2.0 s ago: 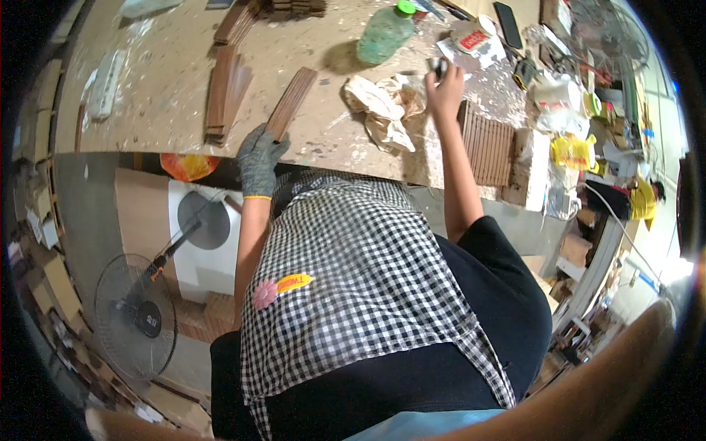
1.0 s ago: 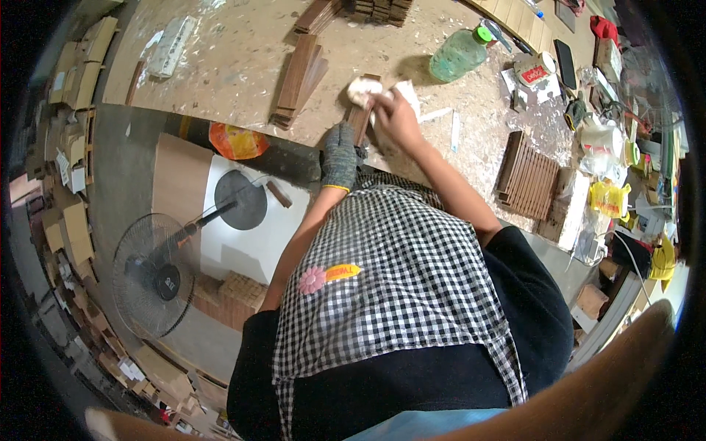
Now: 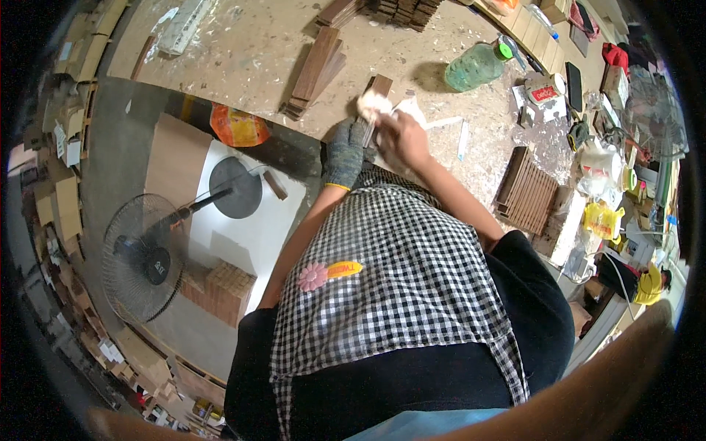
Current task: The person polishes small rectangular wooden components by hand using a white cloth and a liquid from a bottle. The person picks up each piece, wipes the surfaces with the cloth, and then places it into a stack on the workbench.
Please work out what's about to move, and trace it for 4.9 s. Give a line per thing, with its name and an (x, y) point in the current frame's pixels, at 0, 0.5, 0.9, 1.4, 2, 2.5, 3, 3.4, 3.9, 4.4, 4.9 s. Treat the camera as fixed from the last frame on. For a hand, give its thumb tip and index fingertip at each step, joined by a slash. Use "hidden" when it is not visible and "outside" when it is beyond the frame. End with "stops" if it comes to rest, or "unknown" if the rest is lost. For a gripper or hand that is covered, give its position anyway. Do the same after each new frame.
white cloth: (388, 110) (362, 112) (410, 94) (388, 165) (409, 121) (394, 158) (421, 134) (438, 100) (394, 70) (367, 108) (368, 109)
brown wooden slat: (372, 108) (362, 102) (360, 99) (368, 107) (282, 6) (254, 31) (330, 3) stops
brown wooden slat: (313, 66) (313, 66) (313, 66) (313, 66) (313, 66) (313, 66) (269, 106) (356, 75) (356, 105) (350, 111) (352, 112)
left hand: (358, 127)/(357, 128) (355, 135)/(348, 121) (351, 123)/(351, 122) (360, 108)/(361, 101) (293, 4)/(289, 6) (247, 35)/(240, 28) (274, 123)/(251, 114) (352, 101)/(330, 79) (351, 124)/(340, 114) (331, 124)/(339, 113) (343, 128)/(341, 122)
right hand: (381, 128)/(377, 114) (353, 123)/(352, 115) (417, 65)/(405, 71) (366, 132)/(371, 131) (401, 102)/(404, 100) (381, 141)/(388, 136) (426, 103)/(421, 99) (445, 75)/(435, 73) (392, 66)/(389, 57) (370, 110)/(360, 94) (361, 120)/(357, 105)

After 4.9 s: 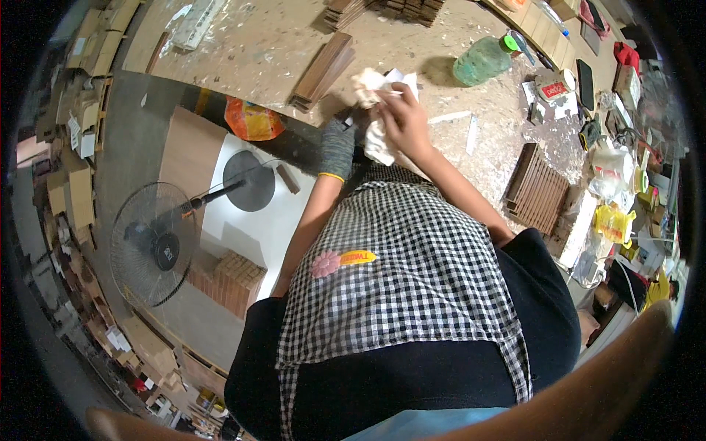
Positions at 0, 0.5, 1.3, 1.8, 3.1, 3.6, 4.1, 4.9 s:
white cloth: (379, 105) (428, 74) (372, 129) (365, 117) (517, 82) (496, 73) (378, 126) (415, 86)
green plastic bottle: (484, 61) (484, 61) (484, 61) (484, 61) (504, 47) (470, 67) (472, 55) (472, 55)
brown wooden slat: (364, 108) (373, 102) (375, 105) (386, 97) (359, 109) (364, 109) (371, 93) (366, 102)
left hand: (355, 123)/(353, 117) (353, 125)/(343, 109) (352, 126)/(352, 120) (365, 121)/(354, 104) (331, 110)/(346, 109) (349, 120)/(352, 109) (347, 108)/(352, 107) (357, 120)/(350, 108)
right hand: (372, 116)/(369, 101) (440, 53)/(437, 57) (377, 129)/(374, 120) (370, 130)/(359, 120) (547, 70)/(550, 63) (518, 61)/(527, 57) (376, 109)/(375, 100) (438, 76)/(429, 69)

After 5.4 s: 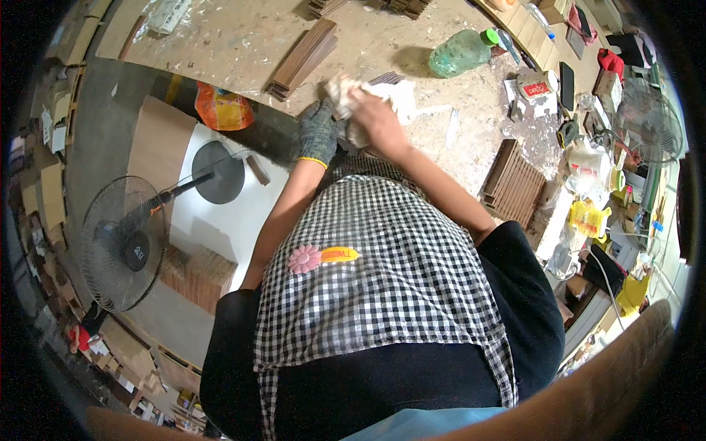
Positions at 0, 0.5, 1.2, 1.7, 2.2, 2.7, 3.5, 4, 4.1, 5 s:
white cloth: (370, 101) (425, 92) (465, 105) (459, 108) stops
small grey sanding block: (516, 109) (516, 109) (516, 109) (509, 100) (402, 73) (400, 72) (365, 87) (337, 102) (349, 92) (398, 80)
brown wooden slat: (373, 87) (363, 93) (364, 96) (356, 95) (351, 96) (353, 97) (347, 103) (350, 102) (346, 104) (351, 94)
left hand: (332, 102)/(335, 96) (336, 102)/(337, 95) (345, 116)/(335, 100) (330, 113)/(323, 97) (326, 118)/(318, 103) (327, 120)/(319, 105) (330, 121)/(322, 106) (329, 120)/(316, 102) (333, 120)/(319, 103) (325, 108)/(315, 98)
right hand: (365, 114)/(357, 97) (406, 97)/(401, 85) (448, 94)/(449, 84) (500, 101)/(505, 94) (404, 83)/(408, 67) (406, 85)/(401, 63) (389, 94)/(370, 75) (363, 105)/(342, 89) (376, 99)/(356, 82) (407, 99)/(407, 73)

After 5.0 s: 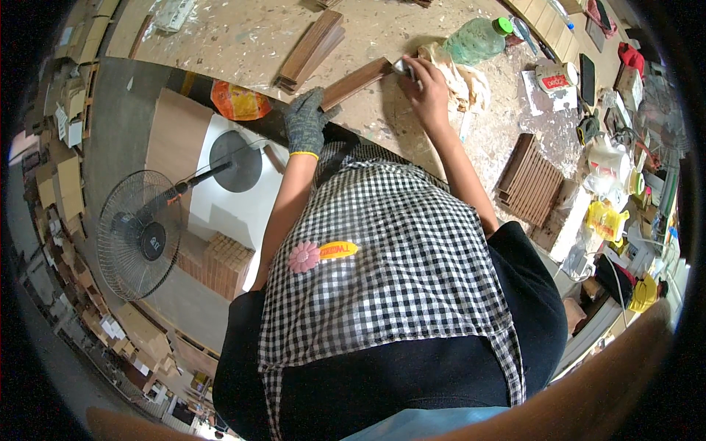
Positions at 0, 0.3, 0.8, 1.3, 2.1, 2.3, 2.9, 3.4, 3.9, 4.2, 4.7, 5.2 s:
small grey sanding block: (402, 67) (401, 66) (415, 67) (420, 64) (436, 61) (418, 63) (397, 55) (371, 64) (332, 77) (330, 75) (315, 92) (380, 56)
left hand: (328, 97)/(320, 89) (324, 97)/(318, 89) (327, 109)/(317, 95) (331, 109)/(322, 88) (347, 108)/(332, 89) (345, 103)/(330, 88) (336, 103)/(326, 89) (335, 105)/(322, 88) (334, 103)/(324, 85) (335, 100)/(324, 81) (344, 94)/(336, 80) (354, 100)/(342, 79)
right hand: (411, 86)/(410, 60) (406, 77)/(408, 58) (414, 74)/(418, 58) (422, 72)/(425, 59) (437, 71)/(441, 58) (421, 72)/(423, 58) (405, 66)/(404, 48) (389, 72)/(381, 54) (357, 81)/(342, 67) (352, 81)/(334, 67) (345, 88)/(325, 80) (397, 65)/(383, 54)

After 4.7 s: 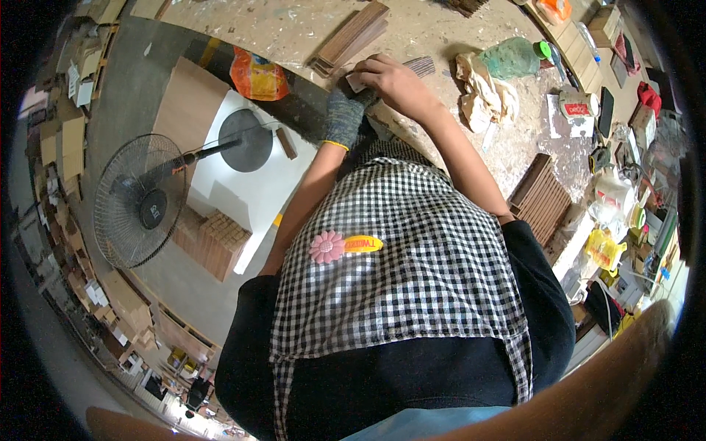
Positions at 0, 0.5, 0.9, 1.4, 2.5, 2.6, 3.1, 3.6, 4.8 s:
white cloth: (487, 95) (487, 95) (487, 95) (487, 95) (510, 72) (504, 61) (471, 68) (412, 83) (404, 88)
small grey sanding block: (355, 82) (422, 54) (449, 72) (432, 67) (563, 119) stops
brown wooden slat: (397, 77) (404, 78) (383, 78) (386, 74) (402, 70) (398, 67) (414, 77) (385, 87) (404, 79)
left hand: (378, 88)/(372, 74) (388, 95)/(376, 73) (359, 88)/(356, 81) (350, 81)/(353, 81) (374, 93)/(359, 75) (370, 91)/(355, 73) (382, 94)/(376, 84) (374, 101)/(346, 69) (369, 109)/(365, 91)
right hand: (380, 82)/(362, 72) (432, 66)/(419, 53) (453, 83)/(460, 67) (425, 78)/(432, 60) (461, 84)/(478, 68) (459, 78)/(475, 62) (433, 43)/(434, 47) (384, 89)/(377, 81) (389, 102)/(379, 83)

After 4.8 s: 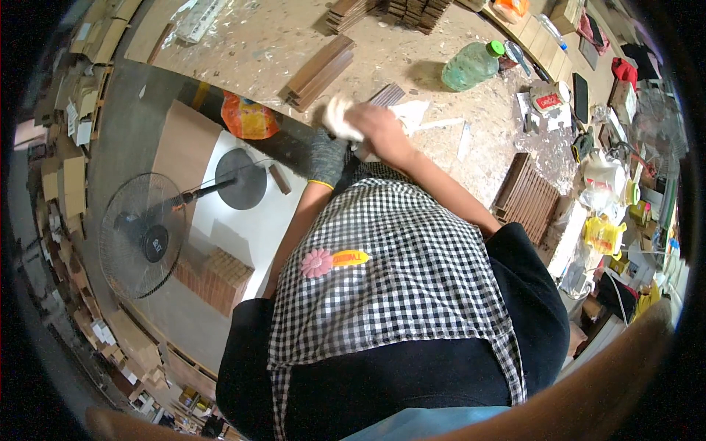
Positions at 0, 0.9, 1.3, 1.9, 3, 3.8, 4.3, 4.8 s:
white cloth: (370, 119) (390, 107) (370, 115) (537, 129) (478, 42) (515, 50) (360, 125) (374, 120)
green plastic bottle: (471, 66) (471, 66) (471, 66) (471, 66) (455, 67) (471, 62) stops
brown wooden slat: (377, 105) (360, 127) (371, 108) outside outside stops
brown wooden slat: (318, 67) (318, 67) (318, 67) (318, 67) (301, 75) (380, 96) (382, 100) (382, 103)
left hand: (350, 134)/(345, 117) (352, 138)/(345, 123) (371, 148)/(368, 131) (337, 33)/(314, 17) (289, 103)/(268, 86) (373, 117)/(361, 103) (348, 133)/(344, 124) (367, 131)/(355, 112)
right hand: (368, 127)/(356, 109) (385, 103)/(379, 90) (388, 116)/(384, 100) (559, 134)/(554, 117) (472, 50)/(482, 29) (508, 54)/(513, 44) (369, 121)/(358, 100) (377, 123)/(364, 107)

